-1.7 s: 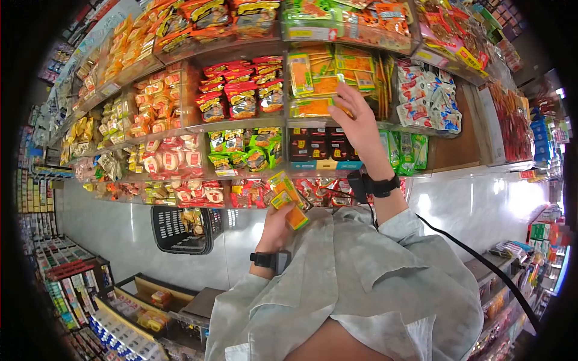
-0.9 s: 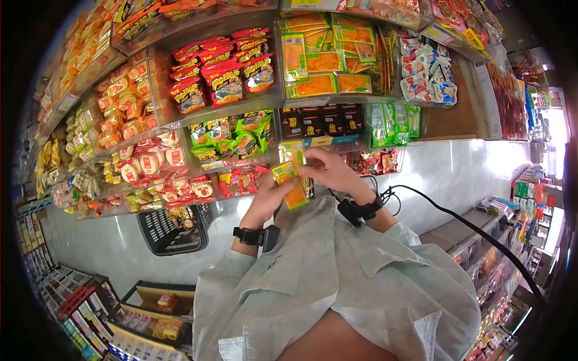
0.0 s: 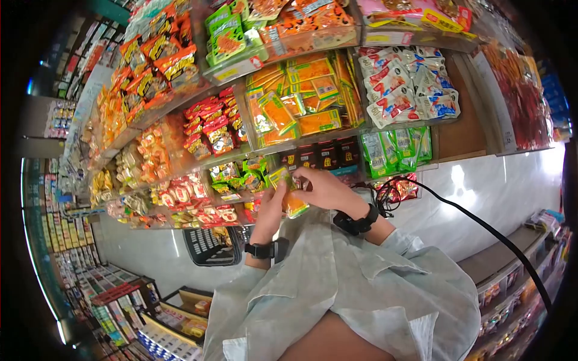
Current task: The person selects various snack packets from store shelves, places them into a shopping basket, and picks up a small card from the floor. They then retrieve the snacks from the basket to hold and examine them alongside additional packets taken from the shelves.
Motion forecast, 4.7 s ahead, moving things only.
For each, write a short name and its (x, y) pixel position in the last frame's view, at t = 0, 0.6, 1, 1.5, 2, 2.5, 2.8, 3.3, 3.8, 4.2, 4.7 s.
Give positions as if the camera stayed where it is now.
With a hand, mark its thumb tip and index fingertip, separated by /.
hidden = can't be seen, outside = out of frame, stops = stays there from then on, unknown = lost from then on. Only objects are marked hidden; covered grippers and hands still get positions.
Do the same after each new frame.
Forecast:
orange snack packet with green ends: (289, 193) (274, 115) (261, 123) (260, 122) (260, 122) (260, 122) (260, 122) (260, 122) (260, 122) hidden hidden
dark brown snack packet with yellow label: (281, 209) (277, 201) (274, 206) (286, 205) (304, 167) (302, 163) (307, 160) (307, 160) (307, 160) hidden hidden
left hand: (279, 181)/(287, 181) (270, 195)/(273, 187) (267, 203)/(270, 195) (276, 211)/(281, 199) (295, 174)/(294, 163) (304, 173)/(305, 166) (310, 177)/(310, 164) (297, 195)/(298, 188) (265, 260)/(267, 258) (307, 333)/(307, 334) (266, 324)/(267, 322)
right hand: (296, 193)/(295, 177) (280, 137)/(285, 112) (269, 146)/(266, 127) (289, 203)/(291, 193) (306, 175)/(315, 158) (311, 174)/(313, 165) (316, 176)/(318, 167) (337, 215)/(338, 207) (307, 268)/(307, 258) (297, 311)/(294, 304) (259, 317)/(259, 311)

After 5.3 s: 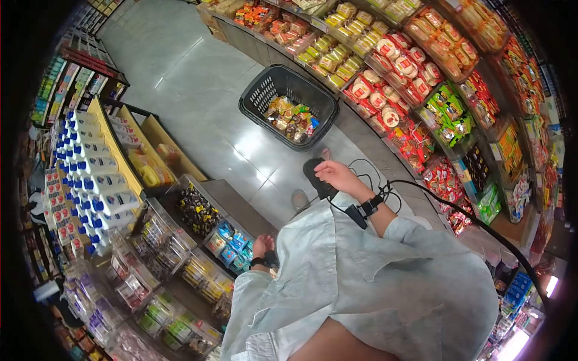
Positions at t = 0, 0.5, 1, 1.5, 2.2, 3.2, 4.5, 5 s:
round rice cracker packet: hidden (281, 124) (281, 124) (281, 124) (279, 114) hidden (464, 164) (462, 165)
orange snack packet with green ends: hidden hidden hidden hidden hidden (371, 77) (474, 134) (456, 130)
orange snack packet with green ends: hidden hidden hidden hidden hidden (357, 68) (467, 124) (447, 121)
dark brown snack packet with yellow label: hidden hidden hidden hidden hidden (365, 105) (467, 148) (447, 152)
silver-edged dark snack packet: hidden hidden hidden (275, 117) (276, 108) (359, 93) (460, 138) (444, 138)
left hand: (260, 233)/(265, 232) (243, 179)/(244, 185) (260, 142)/(244, 130) (256, 135)/(244, 124) (256, 133)/(245, 120) (360, 65)/(361, 69) (471, 129)/(469, 133) (457, 143)/(456, 133)
right hand: (318, 173)/(316, 171) (295, 91)/(292, 93) (297, 123)/(299, 124) (285, 126)/(294, 111) (288, 119)/(293, 118) (372, 92)/(371, 90) (474, 143)/(466, 139) (448, 144)/(444, 137)

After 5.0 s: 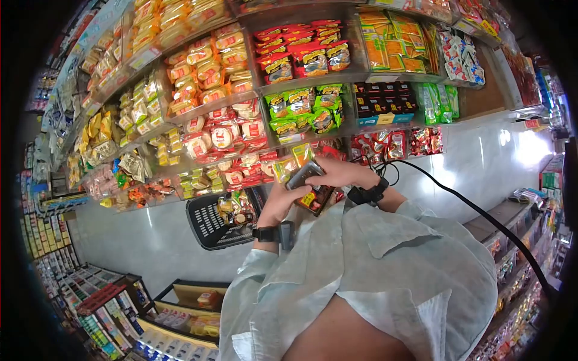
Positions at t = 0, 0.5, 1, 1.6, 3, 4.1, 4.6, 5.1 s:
round rice cracker packet: (341, 184) (339, 190) (338, 195) (360, 182) (253, 135) stops
orange snack packet with green ends: (303, 155) (312, 167) (297, 156) (283, 171) (215, 169) (362, 161) (412, 117) (417, 65)
orange snack packet with green ends: (284, 168) (290, 179) (286, 176) (281, 196) (206, 190) (346, 171) (359, 161) (335, 153)
dark brown snack packet with yellow label: (313, 198) (310, 213) (319, 188) (320, 190) (219, 191) (372, 196) (376, 189) (356, 174)
silver-edged dark snack packet: (304, 174) (308, 188) (308, 170) (300, 177) (217, 177) (360, 178) (373, 172) (352, 159)
green snack packet: hidden hidden hidden (334, 178) (233, 188) (384, 209) (386, 203) (370, 186)
left hand: (309, 186)/(303, 166) (310, 205)/(305, 175) (313, 182)/(309, 169) (313, 186)/(298, 178) (210, 187)/(215, 182) (375, 189)/(371, 169) (380, 182)/(380, 165) (356, 164)/(357, 155)
right hand: (310, 183)/(306, 167) (309, 203)/(309, 182) (347, 200)/(329, 171) (376, 181)/(355, 166) (257, 147)/(254, 141) (390, 164)/(387, 158) (440, 116)/(437, 113) (404, 99)/(402, 93)

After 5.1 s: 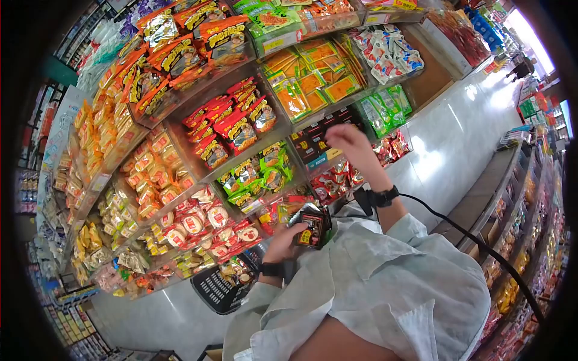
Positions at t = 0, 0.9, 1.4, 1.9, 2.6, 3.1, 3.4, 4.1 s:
orange snack packet with green ends: (289, 213) (346, 129) (335, 87) stops
dark brown snack packet with yellow label: (310, 230) (387, 159) (383, 152) (368, 161) (351, 138) (331, 133) (324, 135) (325, 138)
silver-edged dark snack packet: (304, 215) (370, 151) (366, 144) (348, 157) (341, 174) (336, 182) stops
dark brown snack packet with yellow label: hidden (387, 152) (385, 145) (373, 158) (356, 177) (351, 185) stops
green snack packet: (327, 236) (396, 167) (392, 159) (377, 171) (362, 186) (359, 190) stops
left hand: (306, 223)/(307, 211) (378, 160)/(367, 150) (376, 150)/(365, 142) (357, 162)/(346, 153) (345, 175)/(337, 170) (340, 182)/(331, 178) (335, 187)/(324, 181) (335, 185)/(327, 180)
right hand: (331, 140)/(328, 133) (375, 112)/(370, 111) (378, 96)/(374, 90) (371, 155)/(360, 141) (355, 137)/(353, 131) (328, 135)/(324, 128) (325, 149)/(320, 144) (338, 162)/(327, 159)

